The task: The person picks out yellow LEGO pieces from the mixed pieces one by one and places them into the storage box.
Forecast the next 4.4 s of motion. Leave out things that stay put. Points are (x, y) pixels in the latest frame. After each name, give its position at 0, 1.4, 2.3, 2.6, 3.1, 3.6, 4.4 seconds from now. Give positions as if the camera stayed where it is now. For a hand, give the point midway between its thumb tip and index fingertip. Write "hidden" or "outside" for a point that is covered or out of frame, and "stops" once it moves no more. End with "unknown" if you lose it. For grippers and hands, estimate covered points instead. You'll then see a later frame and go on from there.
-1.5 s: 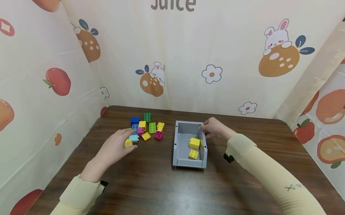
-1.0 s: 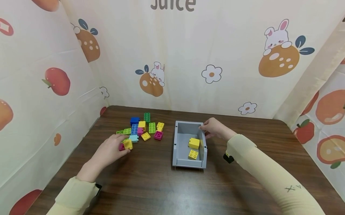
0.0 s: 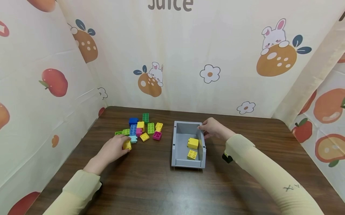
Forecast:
yellow square LEGO brick: (127, 145) (128, 146) (133, 142) (137, 139) (145, 133) (154, 132) (175, 132)
left hand: (129, 146) (129, 146) (135, 141) (139, 139) (146, 134) (157, 133) (179, 134)

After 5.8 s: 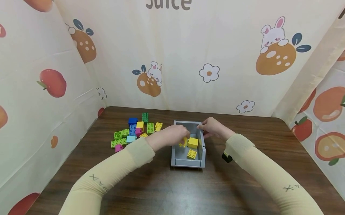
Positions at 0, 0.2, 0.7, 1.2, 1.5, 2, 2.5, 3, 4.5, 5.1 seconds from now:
left hand: (187, 143) (187, 144) (187, 146) (187, 146) (188, 145) (188, 145) (188, 144) (189, 141) (173, 120) (161, 117)

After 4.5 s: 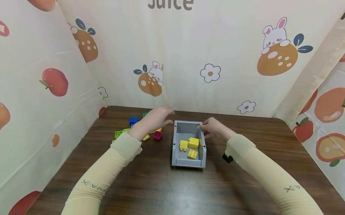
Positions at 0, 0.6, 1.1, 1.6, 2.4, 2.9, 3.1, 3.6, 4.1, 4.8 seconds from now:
tall yellow LEGO brick: (141, 125) (141, 125) (141, 125) (141, 125) (143, 124) (143, 125) (144, 124) (145, 121) (147, 119) (154, 117)
left hand: (174, 120) (162, 117) (151, 119) (147, 123) (146, 126) (145, 126) (145, 126) (146, 124) (148, 121) (156, 119)

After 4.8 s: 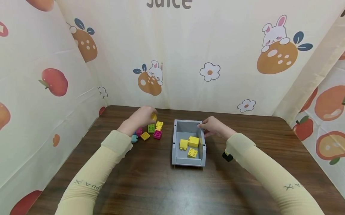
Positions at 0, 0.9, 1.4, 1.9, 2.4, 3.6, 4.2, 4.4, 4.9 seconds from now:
tall yellow LEGO brick: (154, 116) (165, 116) (174, 120) (182, 127) (186, 136) (186, 147) (185, 149) (185, 149) (185, 152)
left hand: (156, 119) (169, 119) (178, 123) (185, 130) (189, 140) (189, 150) stops

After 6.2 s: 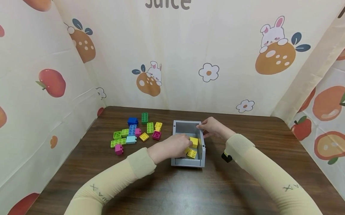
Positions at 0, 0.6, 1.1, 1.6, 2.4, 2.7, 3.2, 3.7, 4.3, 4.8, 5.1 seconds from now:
left hand: (190, 154) (191, 147) (188, 141) (179, 136) (164, 129) (158, 127) (150, 129) (148, 135) (147, 139) stops

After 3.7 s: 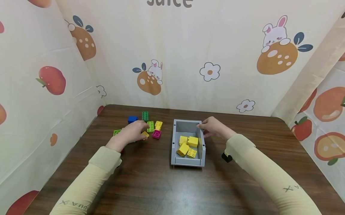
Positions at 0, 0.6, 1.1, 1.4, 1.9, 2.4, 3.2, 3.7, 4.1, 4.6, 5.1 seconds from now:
flat yellow LEGO piece: (145, 135) (145, 135) (146, 135) (145, 135) (145, 134) (147, 132) (151, 129) (155, 127) (163, 125) (174, 127) (184, 133)
left hand: (148, 134) (147, 138) (147, 139) (147, 139) (147, 137) (147, 135) (152, 133) (157, 130) (164, 129) (175, 131) (186, 137)

